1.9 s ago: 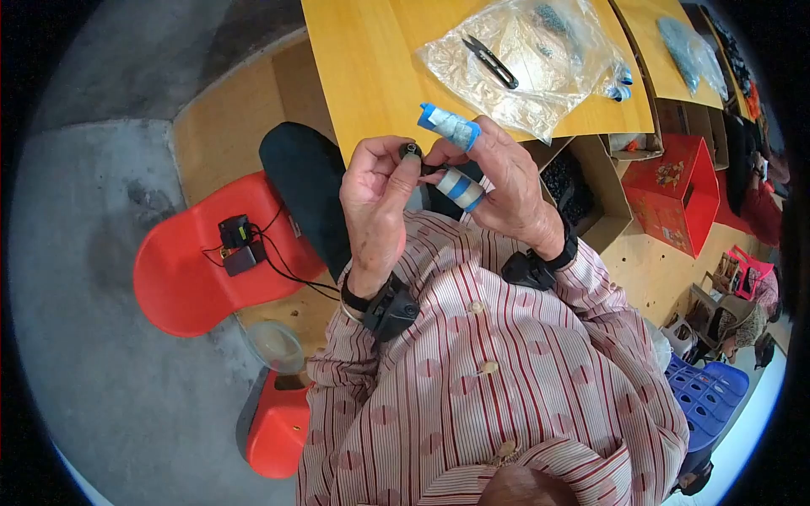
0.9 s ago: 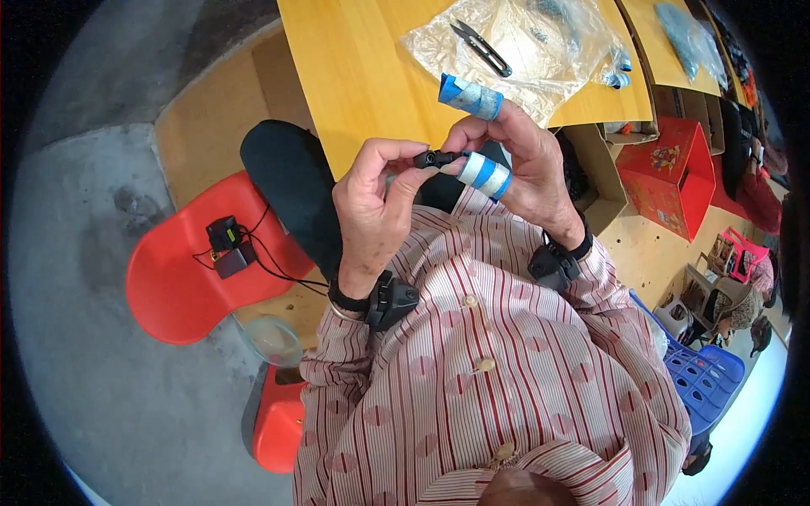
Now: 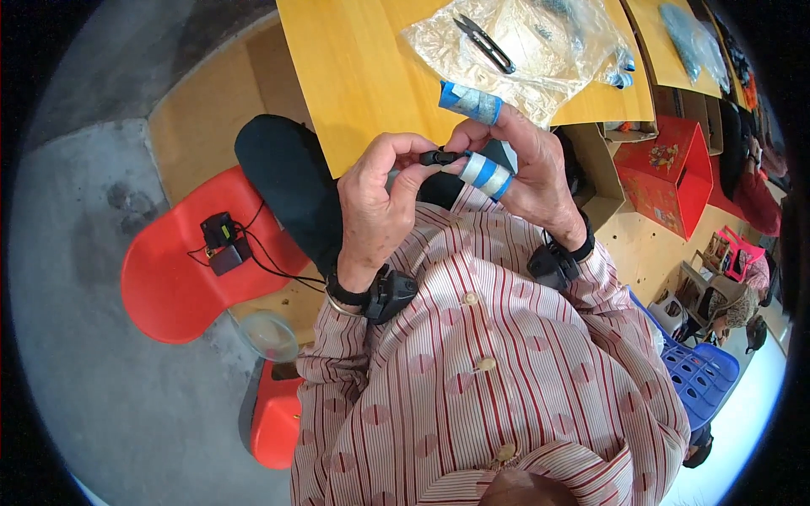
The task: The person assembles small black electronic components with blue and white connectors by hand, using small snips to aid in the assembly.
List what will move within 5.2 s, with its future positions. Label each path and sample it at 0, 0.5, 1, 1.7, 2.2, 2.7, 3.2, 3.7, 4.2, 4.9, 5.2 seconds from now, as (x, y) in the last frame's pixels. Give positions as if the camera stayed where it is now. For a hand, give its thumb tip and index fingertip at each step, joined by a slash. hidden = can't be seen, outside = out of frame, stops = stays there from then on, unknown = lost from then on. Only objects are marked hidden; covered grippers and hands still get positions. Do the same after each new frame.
small black plastic component assembly: (439, 157) (437, 160) (435, 163) (428, 162) (424, 161) (425, 163) (430, 170) (428, 173) (428, 177) (416, 156) (404, 148)
left hand: (424, 162)/(421, 148) (425, 166)/(420, 152) (419, 171)/(421, 153) (423, 161)/(428, 151) (422, 167)/(422, 146) (418, 166)/(418, 143) (424, 167)/(430, 155) (420, 164)/(426, 159) (419, 168)/(416, 160) (408, 152)/(401, 141) (397, 147)/(389, 134)
right hand: (459, 166)/(450, 104) (459, 169)/(445, 108) (453, 176)/(447, 131) (464, 183)/(436, 144) (452, 174)/(450, 132) (431, 204)/(434, 118) (439, 190)/(446, 148) (430, 202)/(441, 156) (433, 197)/(442, 161) (439, 181)/(449, 144) (441, 172)/(450, 135)

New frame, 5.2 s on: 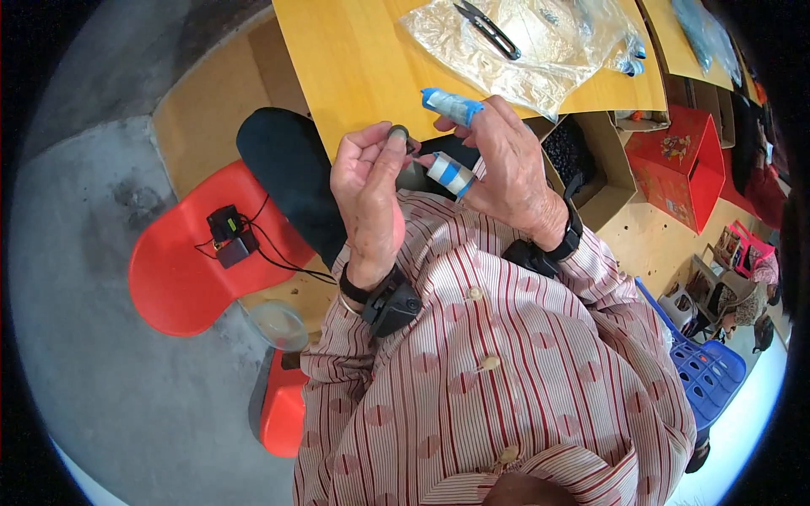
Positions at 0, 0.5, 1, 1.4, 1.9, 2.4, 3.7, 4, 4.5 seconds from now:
small black plastic component assembly: (404, 139) (414, 136) (415, 137) (415, 137) (427, 148) (433, 157) (429, 170) stops
left hand: (396, 138)/(388, 124) (406, 137)/(397, 123) (410, 137)/(400, 129) (409, 136)/(401, 126) (427, 151)/(418, 138) (430, 156)/(409, 135) (421, 162)/(416, 131) (420, 166)/(417, 132) (419, 166)/(407, 134)
right hand: (442, 163)/(449, 125) (446, 166)/(423, 114) (445, 169)/(423, 125) (447, 166)/(443, 107) (438, 172)/(437, 127) (437, 180)/(435, 142) (431, 188)/(429, 153) stops

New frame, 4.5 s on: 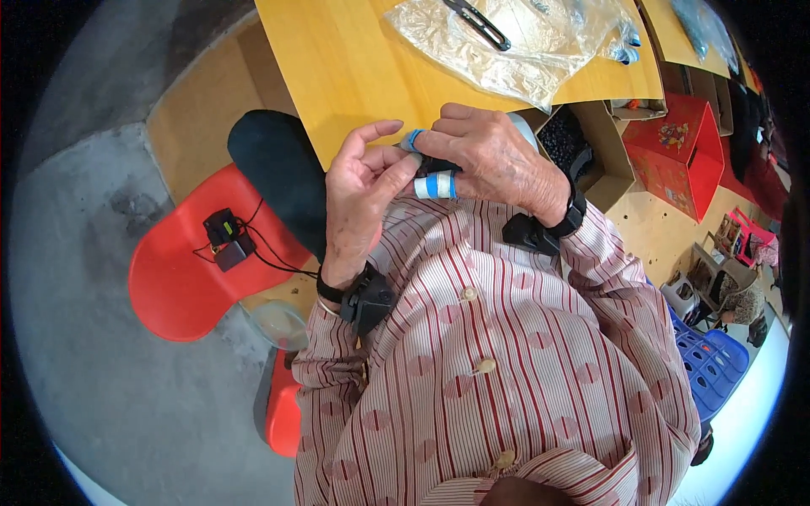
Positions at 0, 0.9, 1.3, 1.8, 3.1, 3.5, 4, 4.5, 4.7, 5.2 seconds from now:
small black plastic component assembly: (423, 163) (424, 163) (426, 170) (428, 176) (414, 190) (413, 190) (411, 187) (423, 184) (443, 168) hidden
left hand: (412, 162)/(398, 130) (412, 164)/(400, 132) (450, 222)/(413, 137) (443, 214)/(413, 146) (427, 220)/(400, 160) (428, 222)/(402, 161) (422, 215)/(401, 161) (429, 207)/(416, 151) (446, 197)/(436, 134) (408, 178)/(409, 144)
right hand: (427, 186)/(424, 151) (428, 189)/(425, 152) (426, 202)/(429, 162) (425, 210)/(425, 168) (416, 217)/(409, 178) (418, 214)/(413, 182) (416, 212)/(414, 182) (421, 210)/(424, 174) (440, 191)/(448, 159) (607, 137)/(610, 134)

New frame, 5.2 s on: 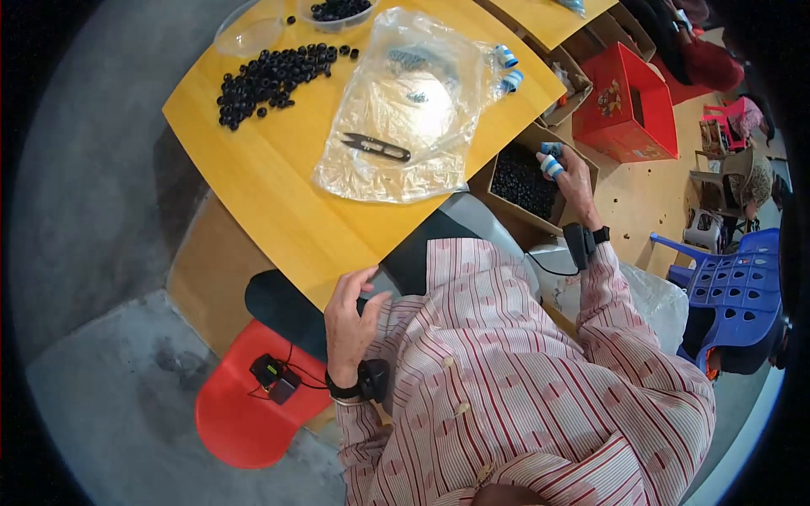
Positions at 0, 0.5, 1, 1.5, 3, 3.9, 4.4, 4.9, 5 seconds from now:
black round cap with metal insert: hidden hidden hidden hidden (339, 253) (340, 236) stops
left hand: (383, 295)/(372, 270) (384, 292)/(374, 270) (392, 297)/(380, 276) (390, 301)/(378, 280) (335, 256)/(333, 236) (337, 239)/(335, 228) (337, 239)/(336, 228) unknown
right hand: (539, 157)/(543, 150) (547, 147)/(551, 135) (393, 67)/(370, 51) (370, 50)/(346, 38) (404, 189)/(380, 171) (434, 93)/(425, 79) (450, 97)/(446, 81) (430, 114)/(423, 100) (429, 116)/(421, 102)

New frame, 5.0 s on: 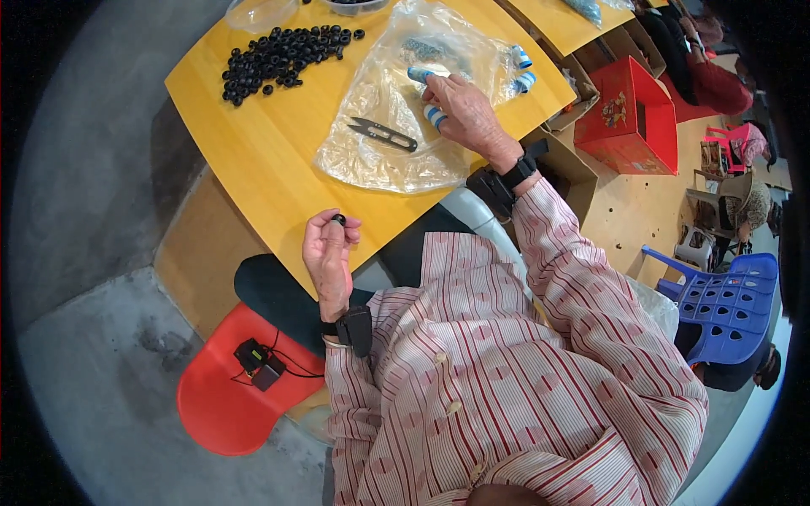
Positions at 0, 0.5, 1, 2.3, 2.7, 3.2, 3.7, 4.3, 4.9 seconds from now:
black round cap with metal insert: (338, 220) (342, 220) (350, 228) (354, 238) (346, 232) (352, 234) (350, 234) (284, 264) (267, 298)
black plastic ring piece: hidden hidden hidden hidden hidden hidden hidden (295, 263) (280, 298)
left hand: (336, 224)/(335, 213) (338, 224)/(339, 211) (344, 233)/(345, 215) (352, 238)/(352, 223) (348, 238)/(343, 225) (356, 241)/(349, 228) (353, 240)/(347, 230) (286, 276)/(279, 263) (271, 307)/(262, 296)
right hand: (440, 109)/(433, 95) (422, 134)/(412, 109) (379, 221)/(348, 187) (389, 239)/(348, 225) (365, 198)/(325, 181) (320, 79)/(315, 62) (322, 90)/(315, 75) (306, 266)/(277, 233) (300, 263)/(274, 245)

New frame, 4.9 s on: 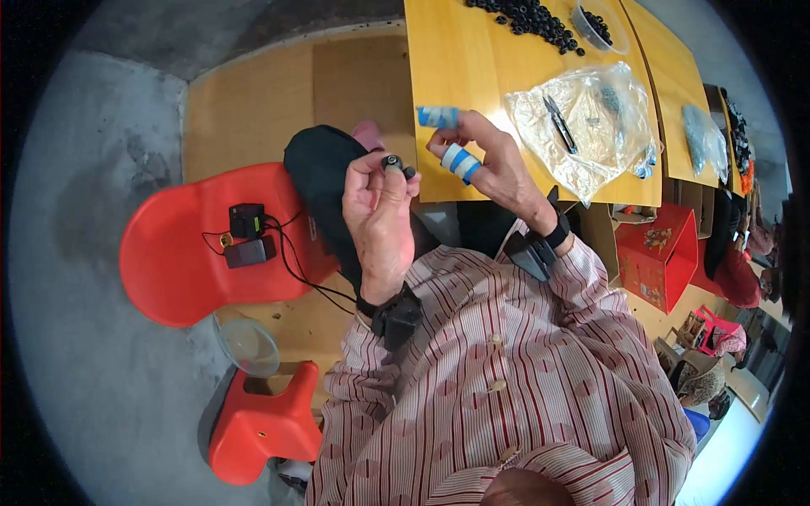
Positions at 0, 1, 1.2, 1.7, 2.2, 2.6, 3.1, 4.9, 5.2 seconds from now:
black round cap with metal insert: (392, 162) (264, 226) (270, 224) (290, 204) hidden hidden hidden (344, 217) (349, 217)
black plastic ring piece: (409, 172) (280, 228) (283, 225) (300, 209) hidden hidden hidden (353, 226) (359, 226)
left hand: (392, 173)/(384, 157) (269, 233)/(260, 226) (273, 230)/(265, 223) (292, 209)/(286, 202) (265, 235)/(277, 236) (253, 231)/(267, 229) (256, 233)/(274, 226) (347, 225)/(339, 214) (355, 221)/(349, 206)
right hand: (440, 159)/(432, 124) (401, 137)/(397, 123) (412, 136)/(404, 121) (319, 108)/(306, 94) (340, 123)/(332, 115) (320, 133)/(301, 128) (319, 137)/(307, 133) (600, 88)/(596, 76) (591, 108)/(586, 95)

